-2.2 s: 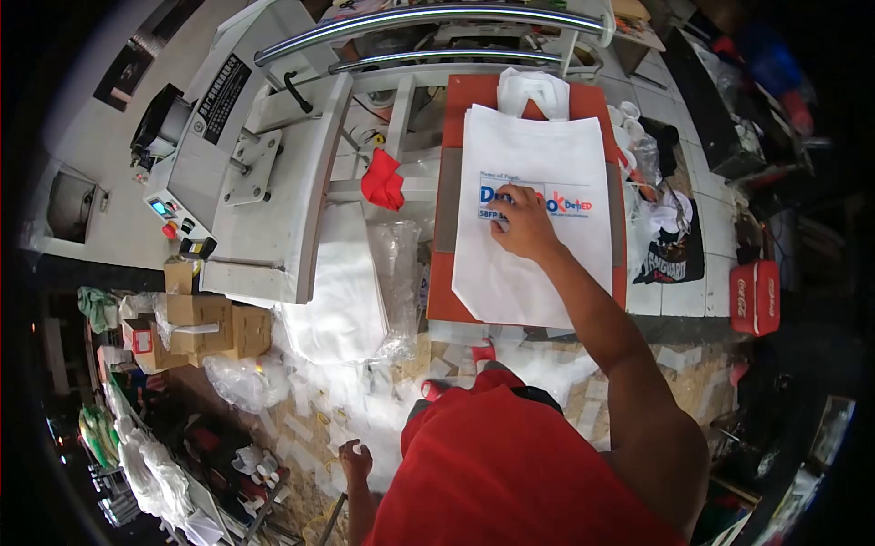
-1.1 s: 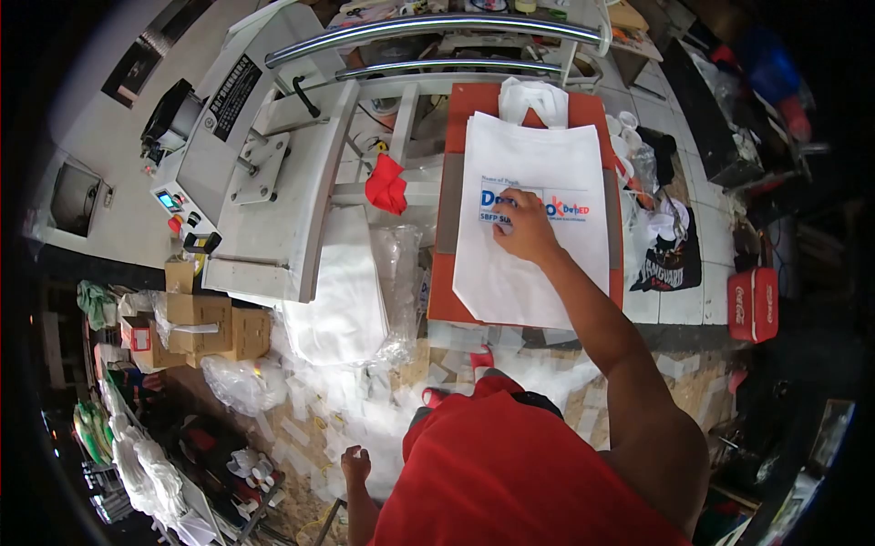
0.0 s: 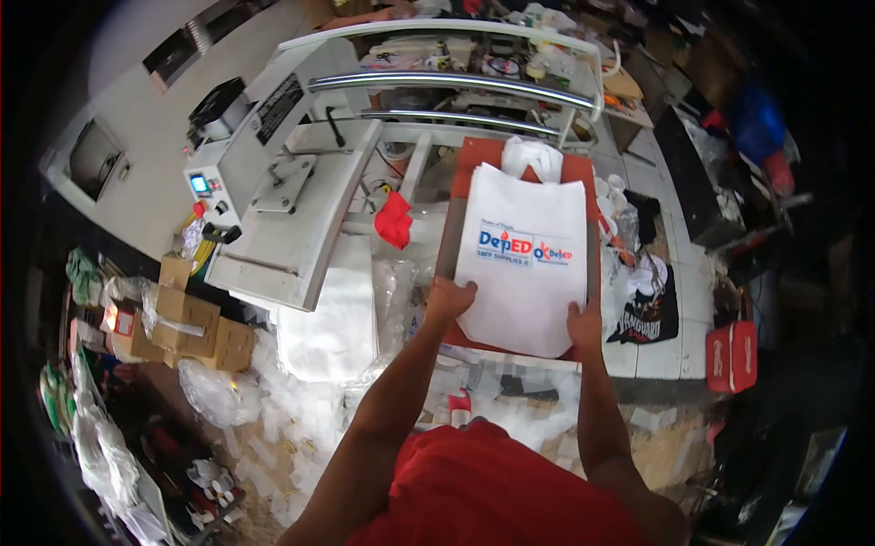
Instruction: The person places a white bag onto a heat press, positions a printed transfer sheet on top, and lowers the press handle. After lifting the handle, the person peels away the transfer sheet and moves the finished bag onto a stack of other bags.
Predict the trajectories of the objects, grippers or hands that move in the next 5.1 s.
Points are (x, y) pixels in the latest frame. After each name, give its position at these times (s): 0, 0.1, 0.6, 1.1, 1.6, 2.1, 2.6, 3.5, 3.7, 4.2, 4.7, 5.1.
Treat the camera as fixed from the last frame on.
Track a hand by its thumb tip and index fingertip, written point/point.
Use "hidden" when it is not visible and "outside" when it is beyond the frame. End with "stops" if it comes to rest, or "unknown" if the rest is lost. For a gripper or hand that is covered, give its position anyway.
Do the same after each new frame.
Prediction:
white printed tote bag: (524, 259) (524, 258) (526, 263) (578, 294) (692, 313) (545, 206) (522, 294) hidden hidden hidden hidden hidden
white printed tote bag: hidden hidden hidden (489, 257) (543, 240) (265, 228) (428, 121) (524, 275) (523, 268) (522, 263) (505, 270) (292, 411)
stack of white tote bags: hidden hidden hidden hidden (506, 332) (506, 332) (515, 293) (522, 261) (522, 255) (522, 255) (491, 275) (270, 438)
left hand: (472, 280)/(453, 278) (473, 276)/(463, 280) (467, 280)/(459, 276) (471, 279)/(453, 274) (497, 210)/(499, 193) (181, 182)/(199, 113) (288, 19)/outside (465, 296)/(452, 274) (464, 286)/(451, 269) (471, 277)/(450, 262) (478, 275)/(476, 271) (257, 418)/(249, 370)
right hand: (571, 299)/(589, 293) (573, 297)/(590, 290) (580, 296)/(590, 297) (634, 330)/(631, 317) (731, 301)/(724, 272) (648, 220)/(641, 190) (577, 292)/(576, 276) (576, 303)/(589, 291) (580, 286)/(589, 274) (568, 294)/(590, 287) (540, 277)/(555, 252) (468, 280)/(477, 259)

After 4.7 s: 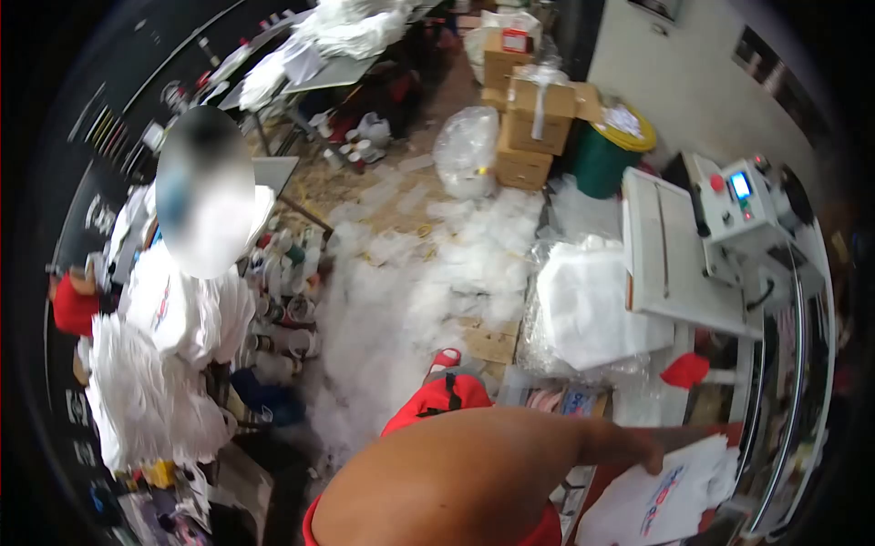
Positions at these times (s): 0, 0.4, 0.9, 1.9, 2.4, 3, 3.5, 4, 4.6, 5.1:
white printed tote bag: (659, 498) (623, 384) (225, 126) (232, 193) (259, 202) hidden hidden hidden hidden hidden
stack of white tote bags: (663, 494) (623, 386) (251, 118) (232, 196) (259, 202) hidden hidden hidden hidden hidden
white tote bag: hidden hidden hidden hidden (594, 317) (579, 343) (777, 467) (650, 496) stops
left hand: (662, 481)/(660, 473) (627, 353)/(660, 330) (225, 135)/(237, 111) (228, 234)/(219, 230) (326, 268)/(329, 258) (532, 280)/(522, 282) (822, 368)/(844, 353) (644, 460)/(659, 455) (641, 459)/(656, 454) (642, 456)/(655, 449)
right hand: (647, 525)/(662, 532) (657, 471)/(669, 473) (548, 366)/(552, 370) (514, 372)/(522, 380) (591, 348)/(603, 373) (580, 395)/(600, 396) unknown

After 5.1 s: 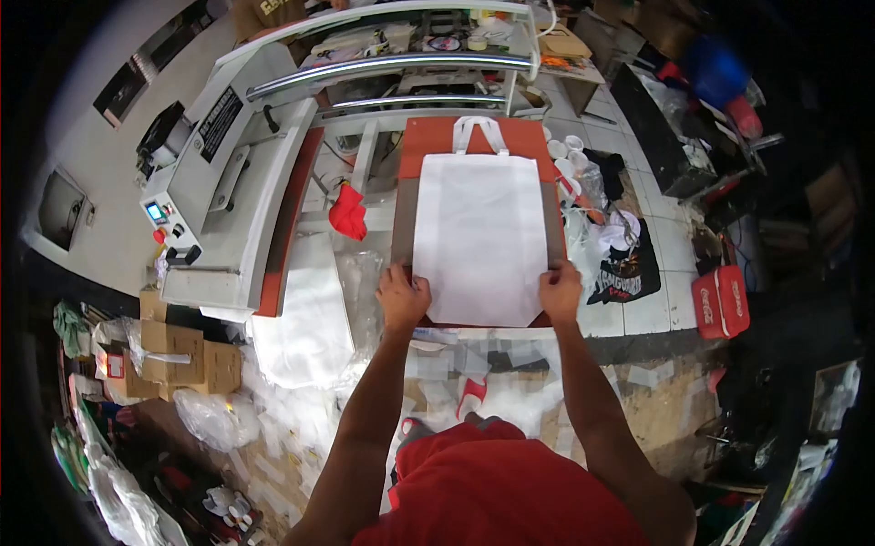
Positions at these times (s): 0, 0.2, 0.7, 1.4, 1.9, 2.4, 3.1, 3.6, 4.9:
DepEd logo transfer sheet: hidden hidden hidden hidden hidden (475, 228) (485, 212) (490, 216) (386, 241)
sliding heat press head: (216, 191) (216, 191) (216, 191) (216, 191) (216, 191) (216, 191) (216, 191) (216, 191) (191, 217)
left hand: (411, 277)/(403, 261) (353, 334)/(349, 319) (362, 535)/(359, 534) (348, 487)/(349, 486) (357, 481)/(357, 479) (358, 336)/(359, 331) (437, 257)/(428, 228) (439, 258)/(432, 231) (308, 457)/(307, 452)
right hand: (554, 269)/(559, 260) (580, 314)/(581, 316) (449, 315)/(457, 306) (457, 317)/(465, 307) (437, 345)/(434, 340) (532, 226)/(534, 220) (521, 252)/(527, 235) (521, 253)/(527, 236) (192, 277)/(178, 263)

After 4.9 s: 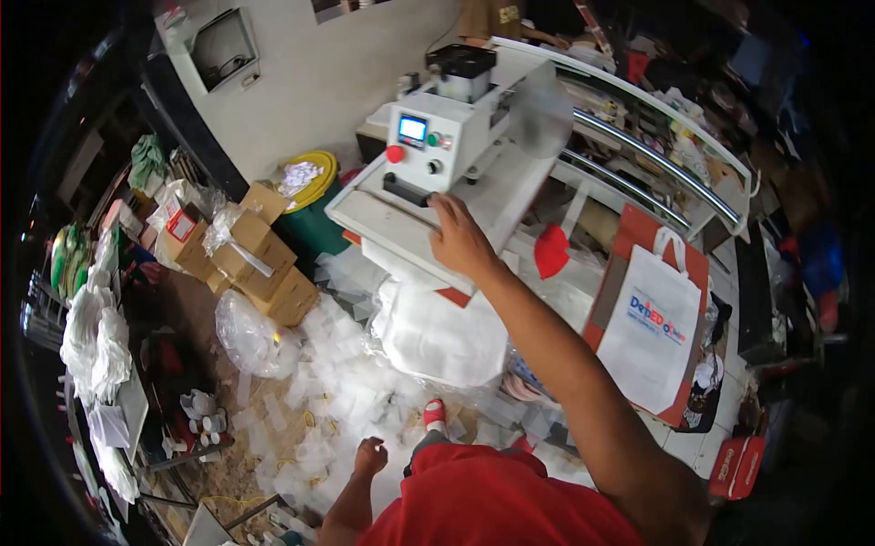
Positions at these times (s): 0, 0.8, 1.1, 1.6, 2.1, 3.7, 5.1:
sliding heat press head: (444, 164) (579, 226) (651, 272) (677, 280) (675, 287) (670, 281) (670, 281)
white tote bag: (440, 332) (440, 332) (440, 332) (440, 332) (440, 332) (496, 317) (421, 204)
left hand: (382, 443)/(382, 438) (357, 385)/(356, 386) (374, 383)/(374, 382) (401, 368)/(399, 368) (462, 229)/(461, 216) (405, 346)/(432, 331) (374, 220)/(377, 204)
right hand: (445, 226)/(439, 202) (529, 264)/(556, 264) (610, 301)/(628, 308) (656, 332)/(674, 327) (677, 339)/(683, 337) (540, 329)/(577, 311) (455, 241)/(463, 232)

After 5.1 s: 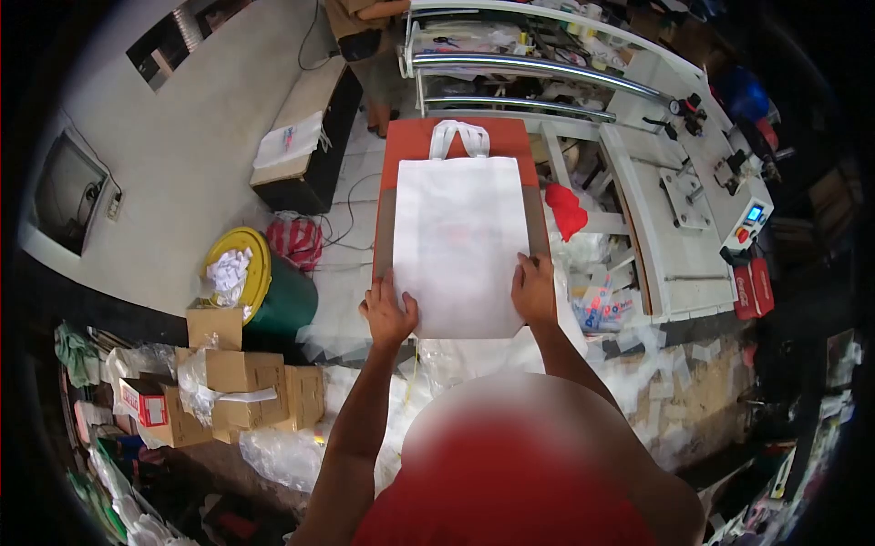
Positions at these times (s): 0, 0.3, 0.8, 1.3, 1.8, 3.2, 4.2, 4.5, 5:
DepEd logo transfer sheet: hidden hidden hidden hidden hidden (605, 364) (467, 232) stops
left hand: (404, 293)/(394, 272) (404, 290)/(393, 270) (400, 289)/(394, 276) (390, 283)/(386, 271) (395, 286)/(390, 273) (376, 377)/(373, 373) (417, 264)/(412, 240) stops
right hand: (520, 267)/(522, 253) (519, 267)/(526, 254) (519, 268)/(528, 257) (537, 285)/(543, 280) (533, 291)/(538, 284) (621, 335)/(616, 331) (486, 257)/(499, 232) (485, 263)/(493, 240) (484, 262)/(494, 239)

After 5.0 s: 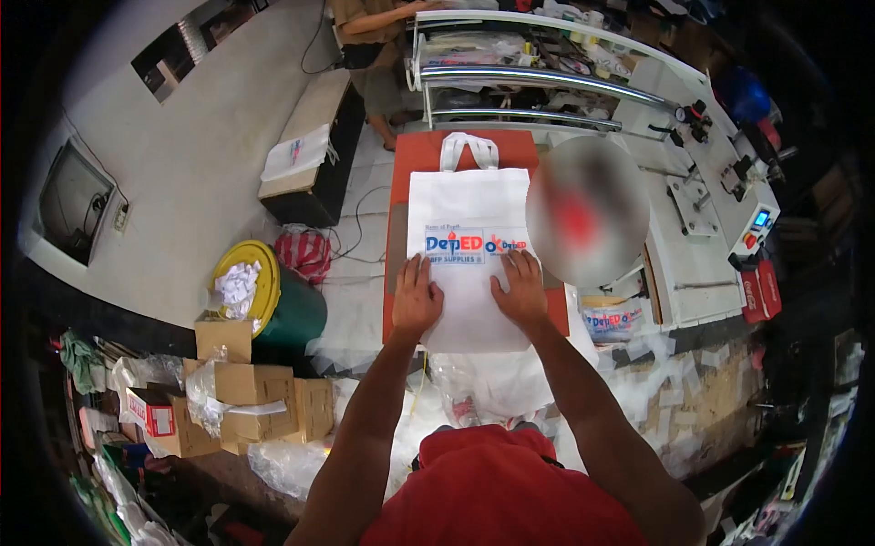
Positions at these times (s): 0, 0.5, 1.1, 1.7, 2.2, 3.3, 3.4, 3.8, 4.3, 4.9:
DepEd logo transfer sheet: hidden hidden hidden hidden hidden (720, 270) (720, 270) (720, 270) (715, 242) (716, 235)
sliding heat press head: (707, 212) (707, 212) (707, 212) (707, 212) (718, 213) (519, 201) (508, 201) (500, 216) stops
left hand: (431, 282)/(426, 256) (432, 282)/(424, 255) (432, 282)/(423, 257) (337, 341)/(328, 325) (374, 469)/(375, 473) (479, 508)/(478, 508) (478, 511)/(476, 510) (479, 520)/(479, 520) (550, 467)/(552, 469) (551, 451)/(551, 456)
right hand: (497, 276)/(506, 253) (496, 277)/(504, 254) (496, 276)/(505, 253) (671, 259)/(682, 256) (724, 254)/(732, 257) (555, 284)/(543, 262) (545, 285)/(532, 261) (636, 303)/(638, 288) (693, 255)/(696, 247) (738, 246)/(738, 247)

